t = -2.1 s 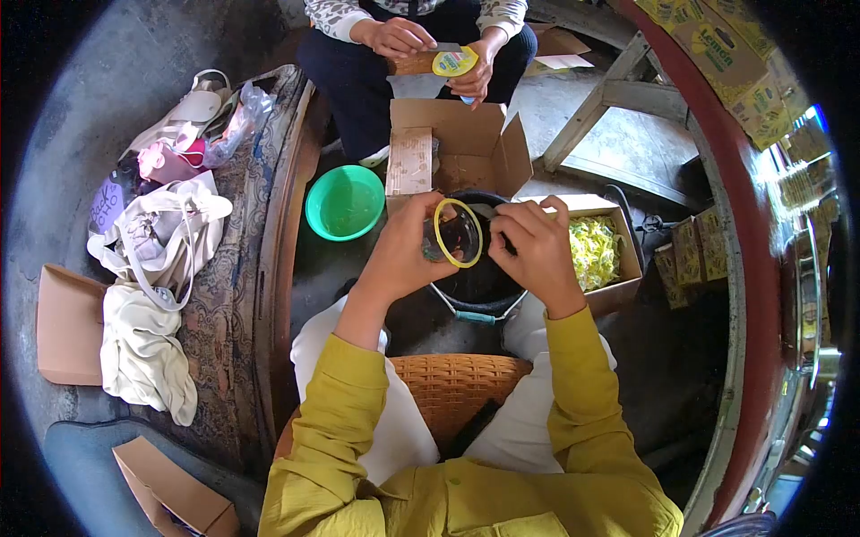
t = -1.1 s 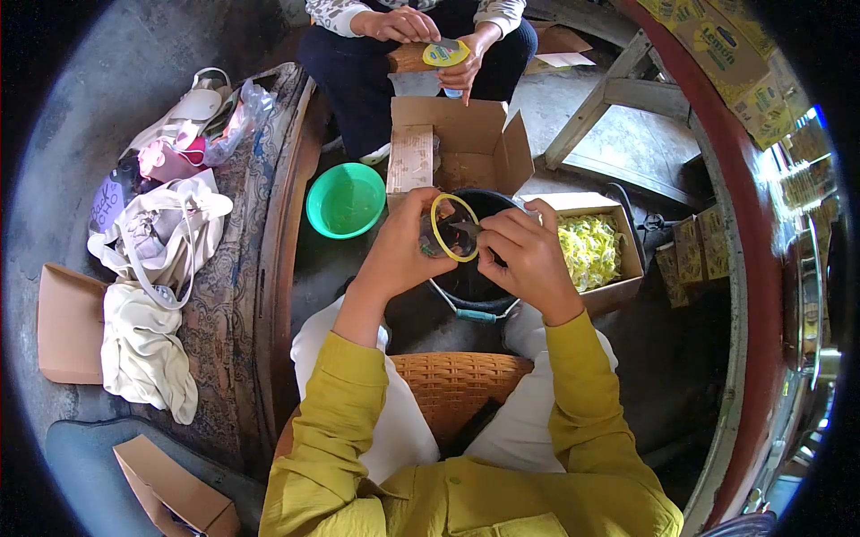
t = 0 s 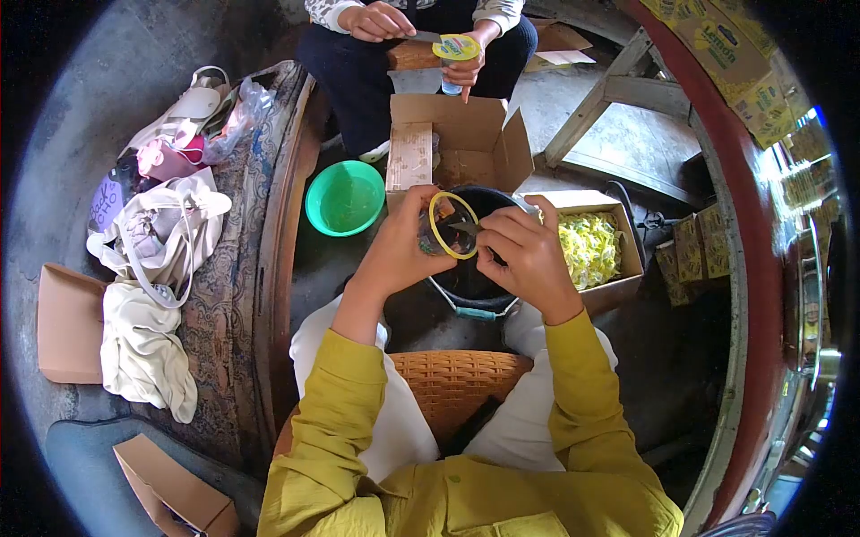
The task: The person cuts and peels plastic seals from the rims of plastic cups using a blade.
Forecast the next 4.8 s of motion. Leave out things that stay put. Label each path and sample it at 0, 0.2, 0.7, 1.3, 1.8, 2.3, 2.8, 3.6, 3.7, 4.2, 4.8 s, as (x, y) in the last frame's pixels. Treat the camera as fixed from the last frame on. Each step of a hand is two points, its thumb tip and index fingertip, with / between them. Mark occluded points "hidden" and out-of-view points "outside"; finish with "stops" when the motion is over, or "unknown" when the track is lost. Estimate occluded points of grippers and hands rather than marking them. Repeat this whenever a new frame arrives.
clear plastic cup with yellow rim: (447, 226) (451, 231) (448, 226) (445, 232) (437, 231) (436, 223) (441, 225) (437, 222) (436, 221) (413, 212) (417, 212)
flat metal cutter blade: (466, 228) (475, 220) (469, 230) (462, 229) (482, 214) (476, 215) (472, 212) (496, 202) (487, 210) (476, 227) (474, 221)
left hand: (455, 257)/(439, 194) (457, 261)/(441, 197) (454, 256)/(438, 195) (449, 261)/(437, 200) (445, 261)/(429, 198) (447, 244)/(420, 193) (449, 244)/(428, 195) (457, 250)/(419, 187) (457, 250)/(418, 186) (442, 223)/(385, 182) (444, 223)/(390, 182)
right hand: (486, 249)/(488, 243) (493, 243)/(495, 238) (486, 253)/(485, 246) (478, 255)/(483, 249) (491, 242)/(498, 235) (473, 246)/(478, 239) (479, 239)/(485, 237) (492, 232)/(496, 226) (489, 237)/(491, 232) (503, 235)/(495, 227) (503, 228)/(491, 219)

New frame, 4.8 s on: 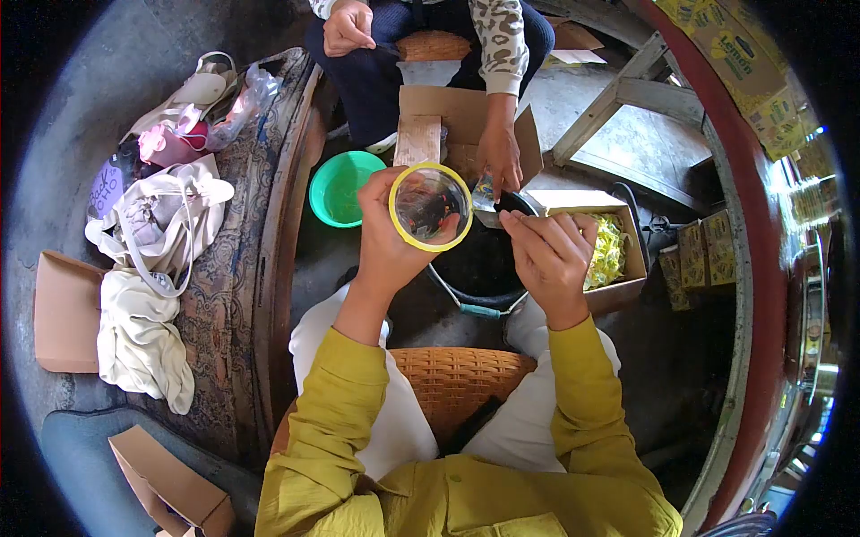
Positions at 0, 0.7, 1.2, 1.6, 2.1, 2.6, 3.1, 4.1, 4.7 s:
clear plastic cup with yellow rim: (430, 207) (434, 205) (453, 212) (448, 210) (447, 210) (447, 212) (451, 213) (447, 209) (364, 184)
flat metal cutter blade: (489, 219) (483, 217) (479, 208) (479, 209) (501, 207) (479, 222) (501, 203) (533, 212) (489, 222)
left hand: (457, 220)/(404, 174) (462, 221)/(407, 174) (476, 228)/(433, 180) (473, 227)/(425, 179) (474, 226)/(424, 177) (475, 229)/(424, 180) (478, 225)/(429, 180) (474, 225)/(421, 177) (394, 170)/(343, 154)
right hand: (518, 227)/(507, 218) (511, 234)/(502, 217) (502, 226)/(495, 213) (505, 226)/(499, 215) (522, 219)/(516, 210) (511, 234)/(503, 222) (521, 217)/(516, 208) (523, 210)/(527, 194) (485, 219)/(488, 211)

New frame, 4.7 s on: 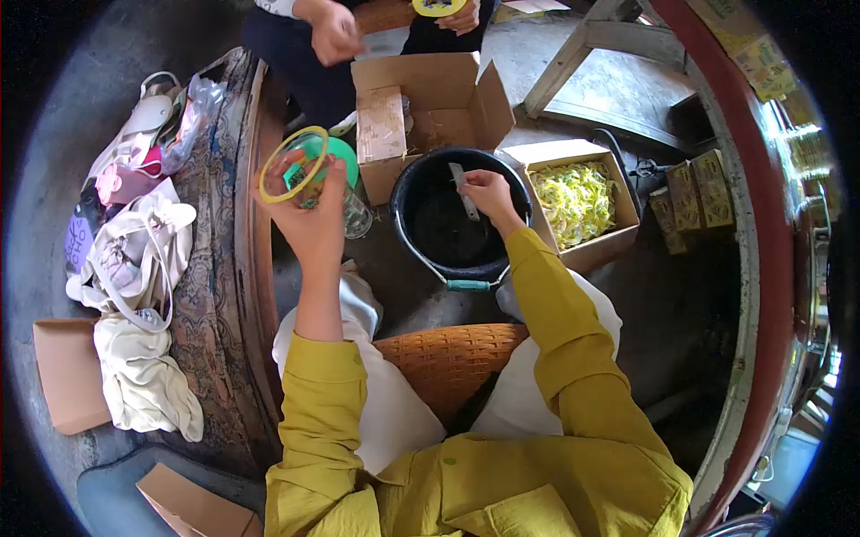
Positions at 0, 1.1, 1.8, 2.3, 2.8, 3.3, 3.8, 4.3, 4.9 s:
clear plastic cup with yellow rim: (312, 183) (567, 112) hidden hidden hidden hidden hidden hidden hidden
flat metal cutter blade: (464, 191) (823, 283) (810, 277) (809, 286) (809, 290) (810, 292) (811, 293) (803, 285) (830, 280)
left hand: (340, 162)/(282, 157) (614, 100)/(587, 60) unknown
right hand: (458, 188)/(461, 179) (820, 310)/(828, 284) (813, 310)/(815, 280) (813, 314)/(815, 283) (812, 318)/(813, 283) (812, 322)/(814, 281) (814, 319)/(813, 297) (811, 305)/(808, 285) (832, 285)/(832, 278)

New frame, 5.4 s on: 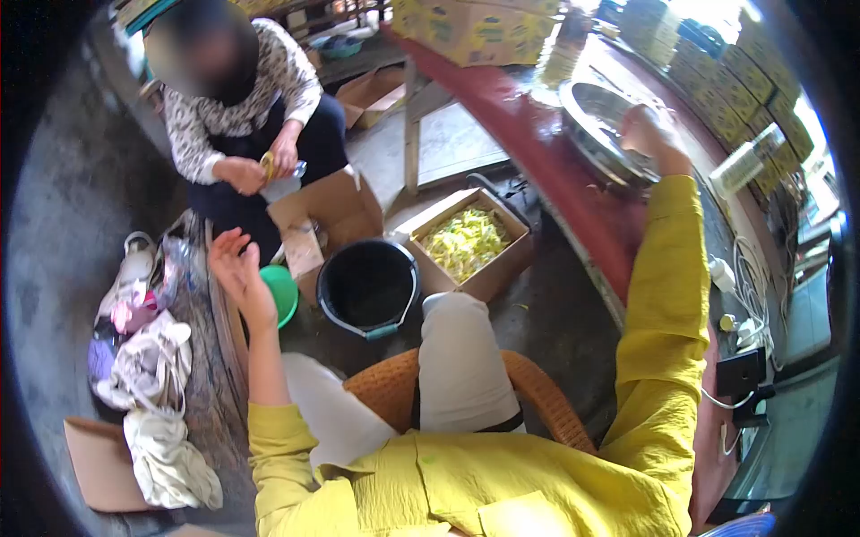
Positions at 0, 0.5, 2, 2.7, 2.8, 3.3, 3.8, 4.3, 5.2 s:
flat metal cutter blade: (644, 119) (652, 110) (692, 140) (357, 226) (363, 244) (345, 236) (357, 245) (383, 246) (371, 236)
plastic cup with yellow Lemon seal: hidden hidden hidden hidden hidden (313, 225) (313, 225) (325, 221) (349, 212)
left hand: (251, 248)/(225, 233) (246, 294)/(227, 285) (176, 536)/(178, 517) (186, 442)/(206, 421) (271, 324)/(278, 306) (309, 271)/(308, 265) (321, 245)/(321, 231) (315, 223)/(313, 218) (340, 212)/(331, 212)
right hand: (631, 144)/(627, 132) (650, 103)/(652, 102) (692, 113)/(693, 105) (358, 230)/(360, 224) (362, 243)/(366, 241) (349, 243)/(351, 238) (361, 251)/(362, 245) (387, 251)/(388, 243) (370, 242)/(373, 238)

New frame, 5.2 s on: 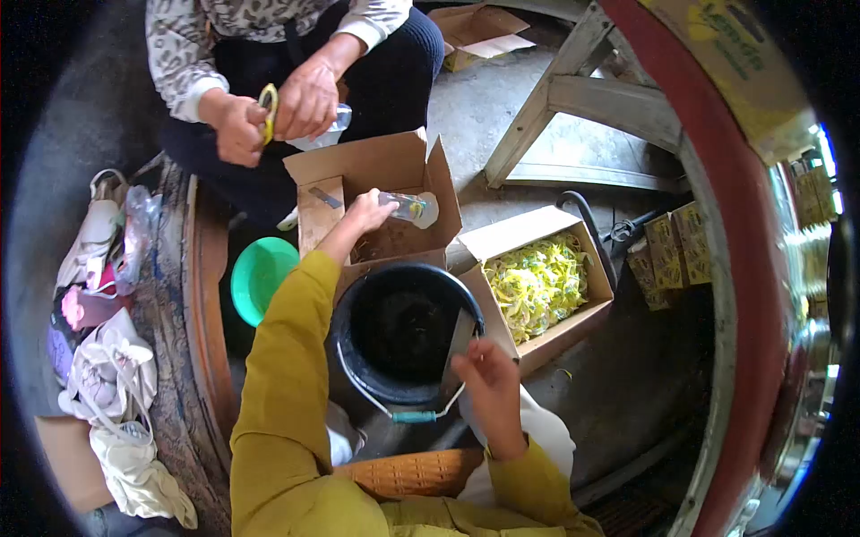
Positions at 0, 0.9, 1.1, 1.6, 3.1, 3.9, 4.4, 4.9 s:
flat metal cutter blade: (460, 346) (446, 322) (446, 312) (364, 388) (353, 432) (344, 434) (352, 427) (360, 426)
plastic cup with yellow Lemon seal: (408, 208) (322, 405) (332, 373) (334, 367) (352, 426) (350, 426) (355, 417) (334, 393)
left hand: (394, 204)/(380, 195) (358, 436)/(363, 384) (372, 407)/(357, 357) (371, 388)/(336, 350) (385, 438)/(364, 393) (383, 439)/(365, 395) (385, 434)/(367, 386) (367, 407)/(342, 362)
right hand: (456, 361)/(462, 351) (446, 332)/(453, 299) (444, 323)/(451, 294) (392, 410)/(388, 383) (397, 446)/(365, 436) (386, 452)/(354, 440) (396, 446)/(364, 432) (414, 441)/(384, 430)

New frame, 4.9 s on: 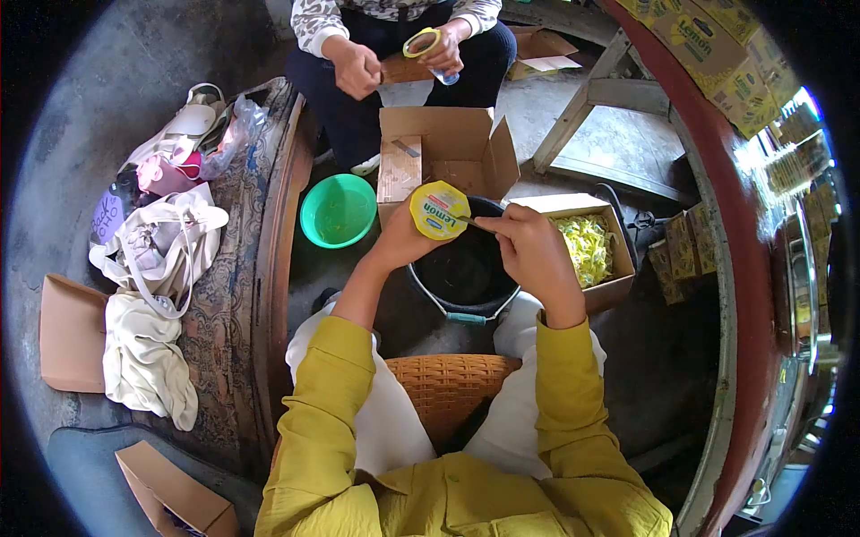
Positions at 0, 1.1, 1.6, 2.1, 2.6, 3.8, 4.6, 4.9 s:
flat metal cutter blade: (465, 219) (473, 213) (465, 212) (464, 211) (462, 214) (466, 231) (518, 218) (523, 218)
plastic cup with yellow Lemon seal: (438, 213) (456, 221) (459, 223) (460, 223) (458, 222) (448, 215) (426, 252) (428, 262)
left hand: (457, 237)/(447, 196) (476, 239)/(440, 205) (477, 239)/(443, 206) (476, 240)/(443, 206) (475, 239)/(443, 204) (464, 232)/(436, 198) (441, 246)/(444, 226) (438, 258)/(442, 239)
right hand: (504, 238)/(483, 223) (493, 230)/(482, 212) (487, 235)/(474, 216) (487, 235)/(474, 218) (487, 236)/(472, 218) (489, 245)/(476, 232) (533, 236)/(526, 214) (537, 236)/(530, 211)

